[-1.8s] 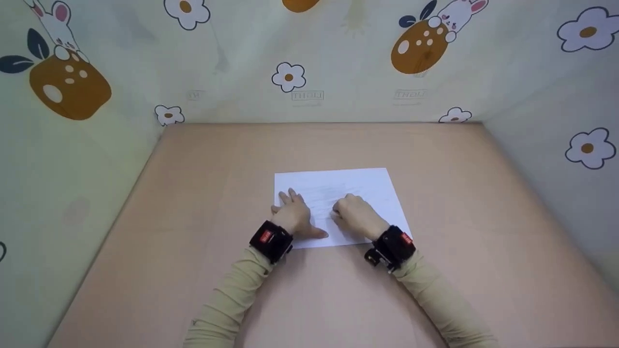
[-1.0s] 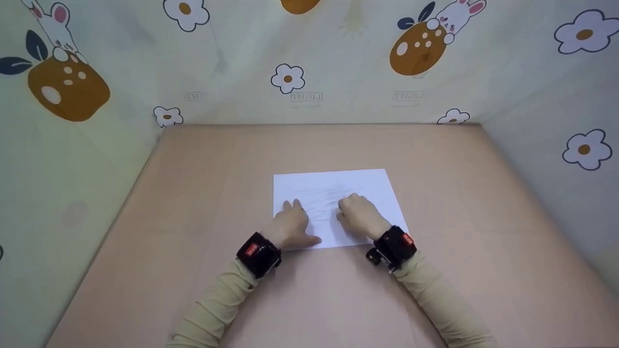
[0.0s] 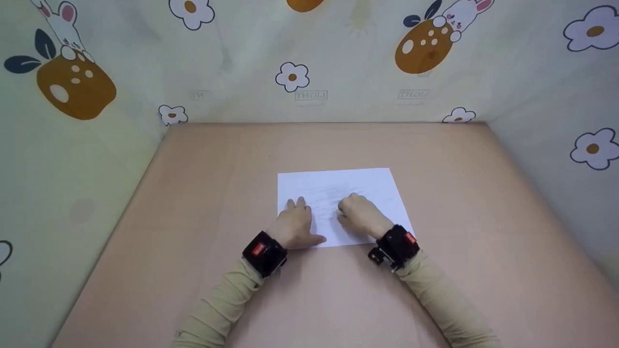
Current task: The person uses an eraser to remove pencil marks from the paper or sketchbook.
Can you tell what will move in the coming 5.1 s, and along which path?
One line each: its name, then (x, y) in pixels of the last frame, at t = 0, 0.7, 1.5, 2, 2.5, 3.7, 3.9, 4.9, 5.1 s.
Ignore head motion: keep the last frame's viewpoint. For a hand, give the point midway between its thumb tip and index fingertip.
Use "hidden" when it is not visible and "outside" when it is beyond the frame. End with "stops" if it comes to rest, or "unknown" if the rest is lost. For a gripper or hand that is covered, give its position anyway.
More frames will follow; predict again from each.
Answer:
small eraser: (339, 212) (326, 222) hidden hidden (317, 223) (326, 221) (340, 213) hidden hidden
right hand: (340, 220) (331, 226) (331, 221) (325, 224) (322, 228) (329, 224) (342, 219) (327, 220) (326, 223)

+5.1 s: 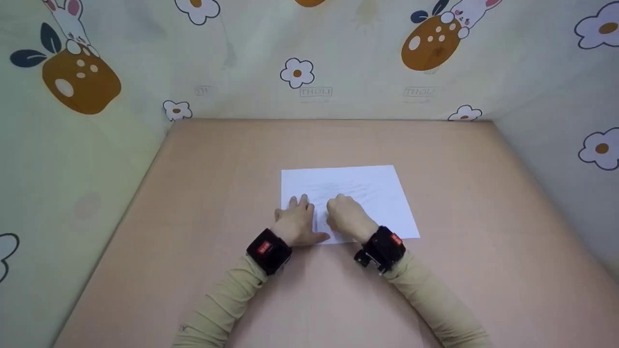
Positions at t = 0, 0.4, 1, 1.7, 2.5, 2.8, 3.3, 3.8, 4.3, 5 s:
small eraser: hidden hidden (343, 209) (341, 207) (339, 206) (321, 209) (322, 209) (325, 207) hidden hidden
right hand: (329, 220) (339, 213) (343, 216) (333, 216) (335, 214) (320, 218) (323, 216) (323, 212) (328, 209) (318, 212)

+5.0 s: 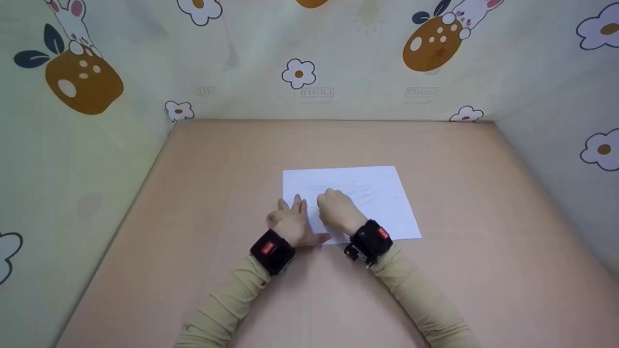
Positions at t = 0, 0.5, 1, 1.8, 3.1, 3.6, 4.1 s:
small eraser: hidden hidden hidden (315, 211) (334, 205) stops
right hand: (320, 212) (330, 209) (334, 207) (318, 217) (333, 211) (331, 215) (337, 212)

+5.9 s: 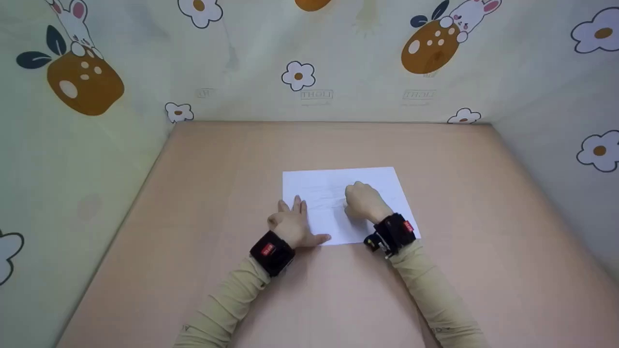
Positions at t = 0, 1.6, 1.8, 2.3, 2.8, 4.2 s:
small eraser: hidden (373, 191) (377, 194) (369, 199) (362, 201) (381, 190)
left hand: (313, 222) (313, 223) (333, 235) (357, 259) stops

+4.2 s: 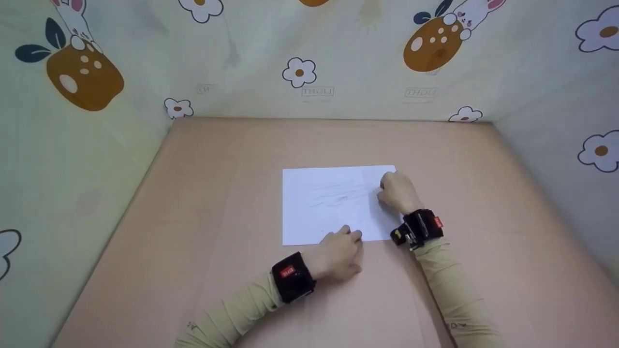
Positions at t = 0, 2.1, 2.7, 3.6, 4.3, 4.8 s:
small eraser: (382, 189) hidden (401, 192) (389, 196) (373, 193) (368, 191)

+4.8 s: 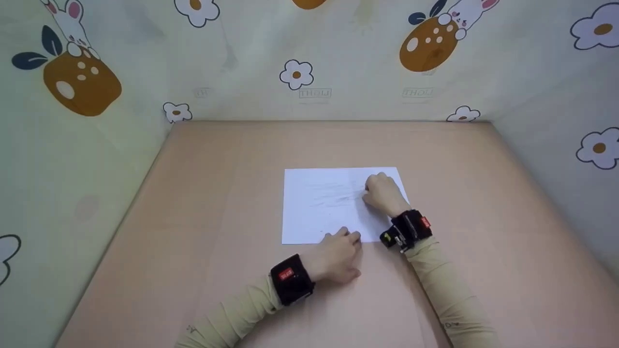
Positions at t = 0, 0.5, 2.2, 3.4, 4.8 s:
small eraser: (367, 191) (364, 194) (381, 189) (392, 185) (369, 191)
right hand: (364, 199) (360, 201) (380, 195) (387, 192) (370, 196)

